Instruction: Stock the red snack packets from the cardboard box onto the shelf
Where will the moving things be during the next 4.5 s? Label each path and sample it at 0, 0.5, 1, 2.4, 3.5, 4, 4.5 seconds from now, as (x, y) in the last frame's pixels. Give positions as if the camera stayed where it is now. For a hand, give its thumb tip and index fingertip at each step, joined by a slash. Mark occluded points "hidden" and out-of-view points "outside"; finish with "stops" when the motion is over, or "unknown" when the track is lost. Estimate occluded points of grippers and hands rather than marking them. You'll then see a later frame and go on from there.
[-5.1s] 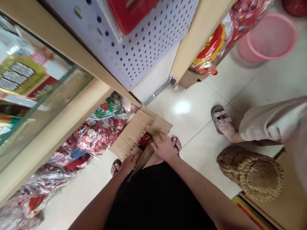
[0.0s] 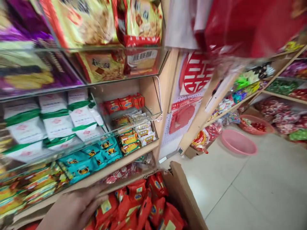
cardboard box of red snack packets: hidden (120, 176) (131, 199) (113, 158) stops

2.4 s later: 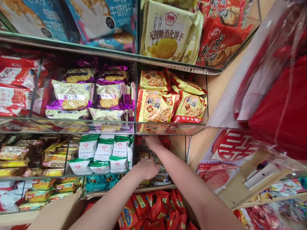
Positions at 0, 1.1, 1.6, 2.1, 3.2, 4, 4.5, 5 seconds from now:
red snack packet: hidden hidden hidden hidden hidden (145, 146) (144, 150) (148, 157)
left hand: (159, 166)/(156, 160) (153, 160)/(151, 155) (152, 157)/(151, 150) (152, 155)/(149, 147) (150, 156)/(148, 151) (156, 158)/(154, 154) (158, 159)/(156, 160) (127, 182)/(131, 180)
right hand: (146, 139)/(143, 134) (152, 142)/(149, 142) (152, 134)/(150, 132) (155, 133)/(151, 130) (159, 140)/(157, 140) (146, 144)/(146, 142) (146, 150)/(147, 146) (153, 153)/(153, 150)

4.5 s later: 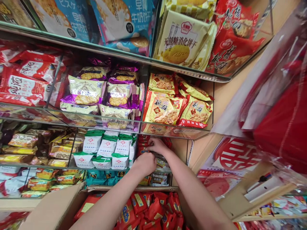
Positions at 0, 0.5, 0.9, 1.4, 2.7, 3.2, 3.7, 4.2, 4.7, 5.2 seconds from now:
cardboard box of red snack packets: (137, 212) (137, 212) (137, 212) (137, 212) hidden hidden (129, 222) (129, 223) outside outside
red snack packet: (145, 150) (148, 157) (147, 160) (146, 195) (146, 147) (144, 145) (145, 151) stops
red snack packet: hidden (166, 143) (166, 143) (166, 143) (166, 143) (166, 143) (164, 141) (161, 139) (145, 217) (141, 208)
red snack packet: hidden hidden (170, 145) (170, 145) (170, 145) (170, 145) (163, 155) (153, 172) (133, 205) outside
left hand: (158, 160)/(156, 161) (127, 178)/(131, 178) (129, 185)/(133, 178) (136, 189)/(135, 191) unknown
right hand: (146, 150)/(148, 146) (154, 154)/(154, 151) (149, 160)/(150, 153) (157, 186)/(156, 184) (145, 153)/(150, 144) (139, 155)/(146, 144) (155, 142)/(158, 141) (161, 142)/(163, 143) (143, 222)/(144, 193) (151, 201)/(151, 197)

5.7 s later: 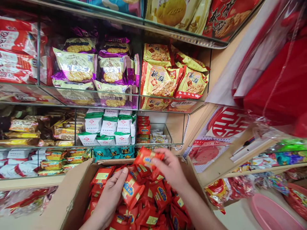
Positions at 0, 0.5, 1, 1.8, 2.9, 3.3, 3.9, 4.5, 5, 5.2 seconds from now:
cardboard box of red snack packets: (139, 198) (139, 198) (139, 198) (139, 198) (137, 217) (137, 205) stops
red snack packet: (149, 158) (144, 128) (141, 133) (141, 133) hidden hidden hidden hidden hidden hidden
red snack packet: (130, 189) (133, 181) (125, 167) (155, 132) (144, 138) (144, 138) (144, 138) (144, 138) hidden hidden
red snack packet: hidden hidden hidden hidden hidden hidden (134, 176) (140, 175) (148, 136) (143, 135)
left hand: (131, 171)/(132, 167) (132, 177)/(124, 169) (128, 168)/(121, 161) (134, 173)/(131, 166) (101, 188)/(114, 175) (109, 195)/(121, 168) (133, 182)/(126, 156) (137, 175)/(130, 168) (128, 184)/(132, 176) (125, 184)/(127, 173)
right hand: (154, 156)/(155, 149) (144, 133)/(146, 126) (140, 150)/(139, 153) (154, 134)/(154, 129) unknown

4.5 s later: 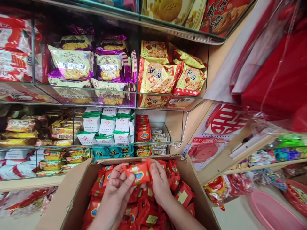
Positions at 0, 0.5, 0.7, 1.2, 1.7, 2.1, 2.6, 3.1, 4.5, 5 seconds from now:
red snack packet: (139, 173) (147, 135) (142, 134) (141, 136) (144, 138) (144, 138) (144, 138) (144, 138) hidden hidden
red snack packet: hidden (132, 175) (132, 175) (132, 175) (132, 178) (133, 177) (137, 180) (135, 186) (142, 138) (141, 137)
left hand: (136, 174)/(129, 166) (127, 183)/(131, 175) (124, 183)/(126, 172) (124, 183)/(123, 170) (129, 186)/(126, 171) (131, 187)/(127, 171) (135, 188)/(128, 171) (132, 185)/(129, 177) (136, 200)/(140, 203) (136, 204)/(141, 207)
right hand: (148, 166)/(140, 164) (151, 137)/(148, 135) (144, 138)/(142, 133) (140, 134)/(144, 130) (142, 186)/(144, 169) (136, 183)/(137, 174) (141, 169)/(141, 170) (137, 179)/(137, 174) (138, 141)/(145, 126) (138, 135)/(145, 125)

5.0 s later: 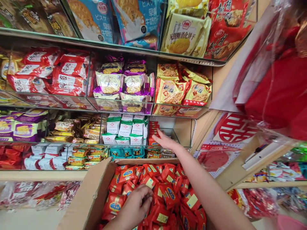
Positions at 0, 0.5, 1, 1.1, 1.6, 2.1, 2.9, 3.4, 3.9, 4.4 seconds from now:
red snack packet: hidden hidden hidden hidden (151, 168) (149, 172) (150, 170) (169, 137) (163, 126) (163, 123)
left hand: (150, 198)/(154, 201) (149, 207)/(156, 212) (149, 211)/(155, 214) (150, 208)/(156, 211) (144, 175)/(150, 164) (143, 164)/(145, 159) (145, 169)/(142, 158) (139, 165)/(139, 161) (141, 170)/(144, 171) (142, 171)/(145, 172)
right hand: (151, 137)/(157, 129) (151, 139)/(154, 132) (150, 141)/(153, 134) (150, 140)/(154, 132) (149, 176)/(149, 166) (153, 178)/(149, 166) (161, 179)/(155, 174) (169, 142)/(169, 136) (165, 122)/(166, 122) (162, 125)/(164, 124)

